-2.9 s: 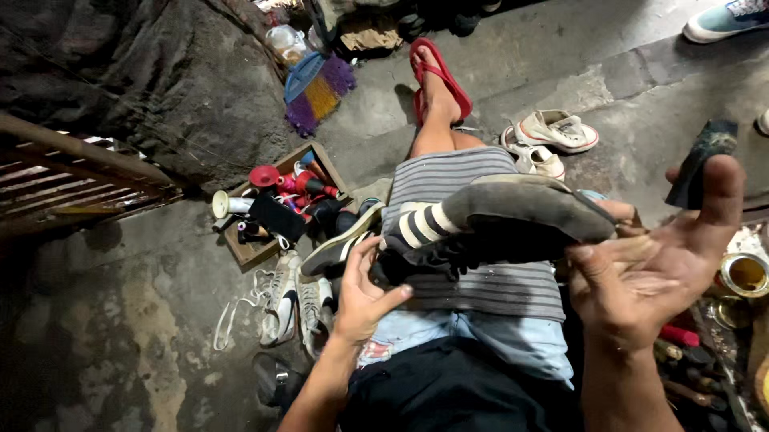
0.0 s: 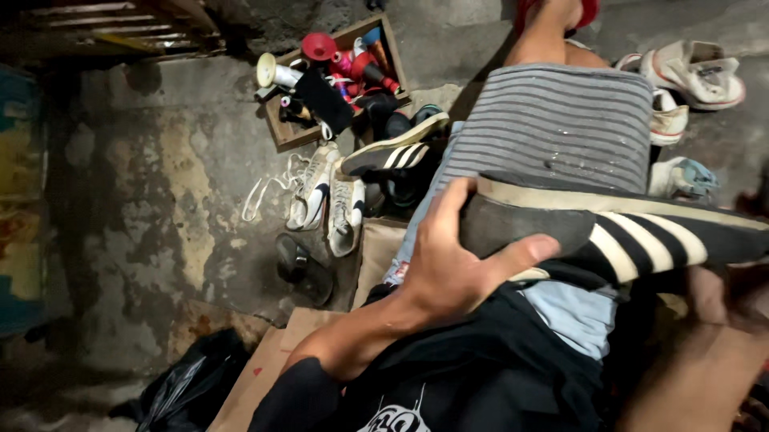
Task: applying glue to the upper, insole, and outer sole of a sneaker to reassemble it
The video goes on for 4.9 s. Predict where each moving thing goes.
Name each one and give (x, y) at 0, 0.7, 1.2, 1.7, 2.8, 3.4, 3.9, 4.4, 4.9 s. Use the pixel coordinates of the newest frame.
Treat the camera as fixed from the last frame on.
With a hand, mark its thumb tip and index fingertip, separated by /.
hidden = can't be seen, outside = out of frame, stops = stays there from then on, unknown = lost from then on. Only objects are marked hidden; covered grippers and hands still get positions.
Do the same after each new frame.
black sneaker with white stripes: (619, 236) (643, 209) (639, 209) (727, 263) (590, 150) (570, 159) (560, 169) (562, 171) (556, 173)
flat dark glue spreader: hidden outside outside (764, 58) hidden (707, 258) outside hidden hidden
left hand: (545, 246)/(499, 199) (675, 272)/(600, 130) (670, 281)/(619, 133) (738, 344)/(748, 170) (584, 269)/(535, 171) (552, 253)/(511, 197) (538, 253)/(513, 210) (540, 254)/(514, 212) (549, 259)/(531, 230)

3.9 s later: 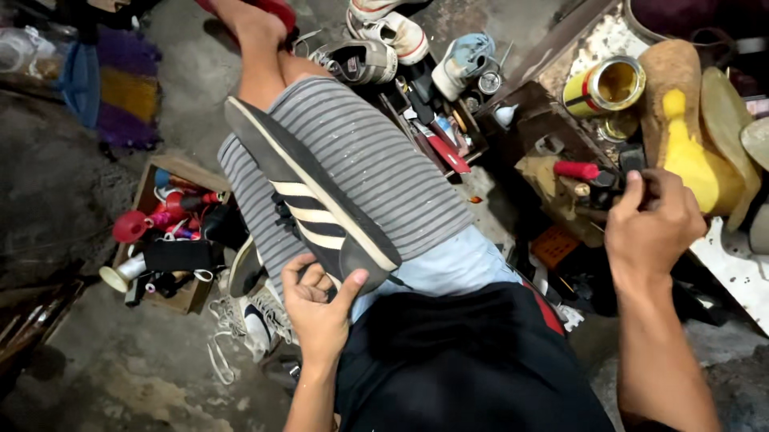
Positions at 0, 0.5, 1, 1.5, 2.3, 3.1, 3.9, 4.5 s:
black sneaker with white stripes: (312, 202) (314, 202) (312, 208) (317, 166) (343, 174) (343, 193) (343, 208) (332, 204)
left hand: (359, 274)/(316, 259) (361, 274)/(317, 260) (366, 273)/(343, 258) (365, 274)/(357, 252) (324, 248)/(294, 253) (337, 236)/(340, 232) (294, 258)/(298, 259) (304, 313)/(249, 280)
right hand: (639, 176)/(644, 178) (612, 148)/(635, 115) (613, 147)/(626, 110) (425, 223)/(419, 142) (390, 153)/(387, 130) (362, 189)/(359, 184) (373, 195)/(366, 181) (378, 276)/(310, 263)

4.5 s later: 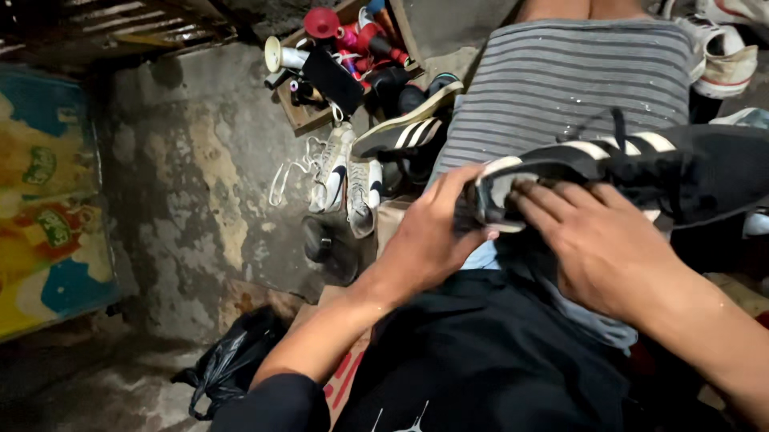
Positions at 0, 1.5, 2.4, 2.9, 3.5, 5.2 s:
black sneaker with white stripes: (625, 174) (613, 179) (564, 144) (637, 129) (636, 179) (624, 182)
yellow insole: hidden hidden (558, 246) (580, 150) (561, 171) (594, 183)
left hand: (496, 238)/(483, 170) (486, 228)/(476, 174) (528, 107)/(560, 61) (633, 174)/(571, 148) (546, 175)/(528, 163) (583, 241)/(601, 163)
right hand: (561, 263)/(517, 199) (531, 203)/(531, 198) (600, 262)/(587, 232) (591, 193)/(600, 193) (737, 213)/outside outside

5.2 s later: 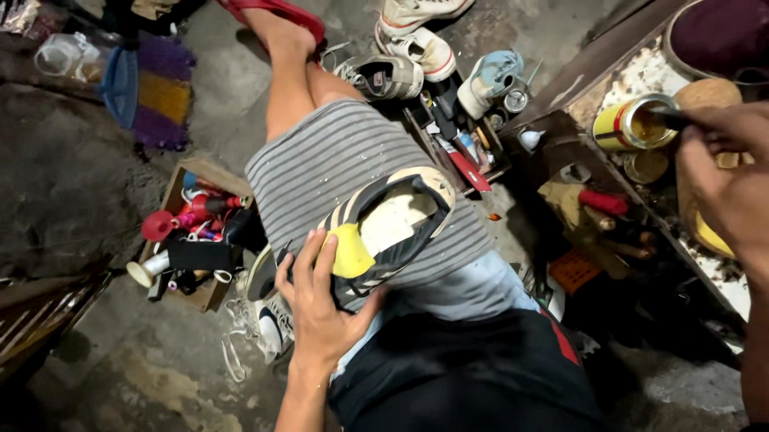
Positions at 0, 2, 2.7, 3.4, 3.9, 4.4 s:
black sneaker with white stripes: (367, 234) (393, 224) (386, 231) stops
flat dark glue spreader: (675, 118) (502, 216) (453, 196) (448, 204) (433, 199) (440, 222)
yellow insole: (348, 251) (373, 261) (381, 269) stops
left hand: (384, 286)/(334, 241) (401, 299)/(365, 250) (406, 306)/(366, 260) (392, 303)/(364, 258) stops
right hand: (690, 128)/(689, 109) (490, 238)/(499, 204) (434, 191)/(440, 188) (434, 199)/(438, 196) (423, 204)/(429, 198) (427, 222)/(434, 217)

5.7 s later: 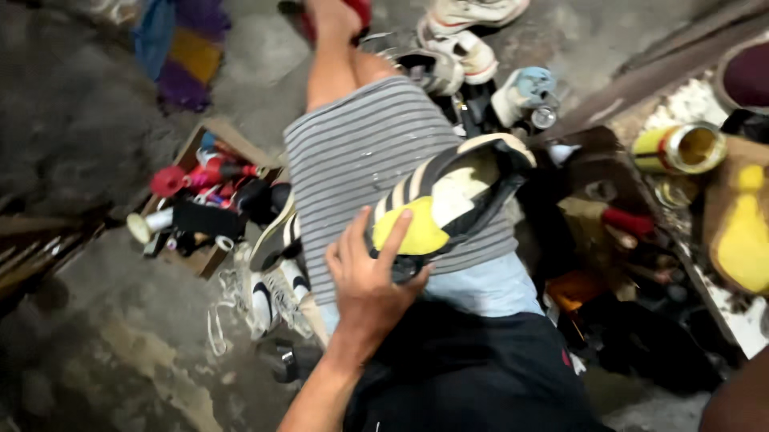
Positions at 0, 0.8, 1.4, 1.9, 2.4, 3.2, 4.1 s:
flat dark glue spreader: hidden (725, 140) (712, 172) (576, 199) (488, 216) (500, 191) (493, 213)
yellow insole: (410, 227) (409, 221) (411, 221) (416, 226) (420, 232) stops
left hand: (427, 265)/(410, 212) (428, 259)/(409, 207) (426, 262)/(410, 208) (431, 260)/(417, 212) (433, 253)/(421, 219) stops
right hand: (697, 180)/(710, 162) (725, 150)/(728, 145) (750, 161)/(753, 159) (552, 208)/(555, 192) (474, 216)/(473, 205) (488, 181)/(491, 175) (480, 208)/(482, 208)

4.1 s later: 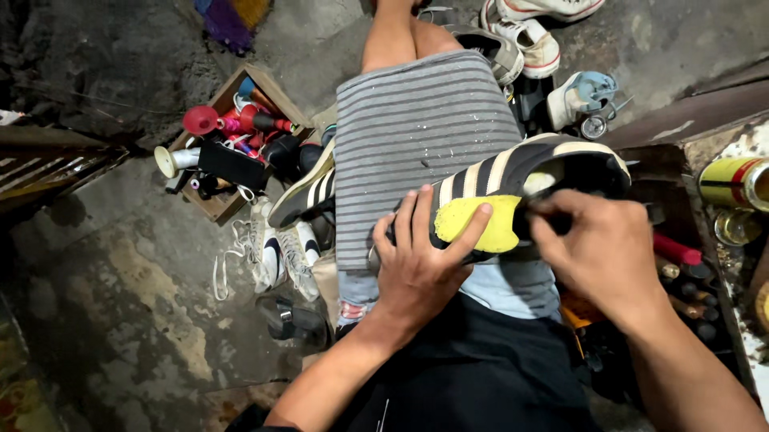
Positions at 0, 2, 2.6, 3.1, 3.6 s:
black sneaker with white stripes: (505, 190) (504, 192) (504, 193) (501, 187) (473, 183)
flat dark glue spreader: (553, 218) outside (687, 206) (601, 222) (496, 195)
yellow insole: (477, 223) (467, 208) (462, 204) (454, 204) (452, 212)
left hand: (457, 261)/(484, 210) (456, 219)/(454, 186) (454, 216)/(434, 178) (443, 208)/(448, 197) (436, 226)/(456, 200)
right hand: (540, 210)/(541, 211) outside unknown

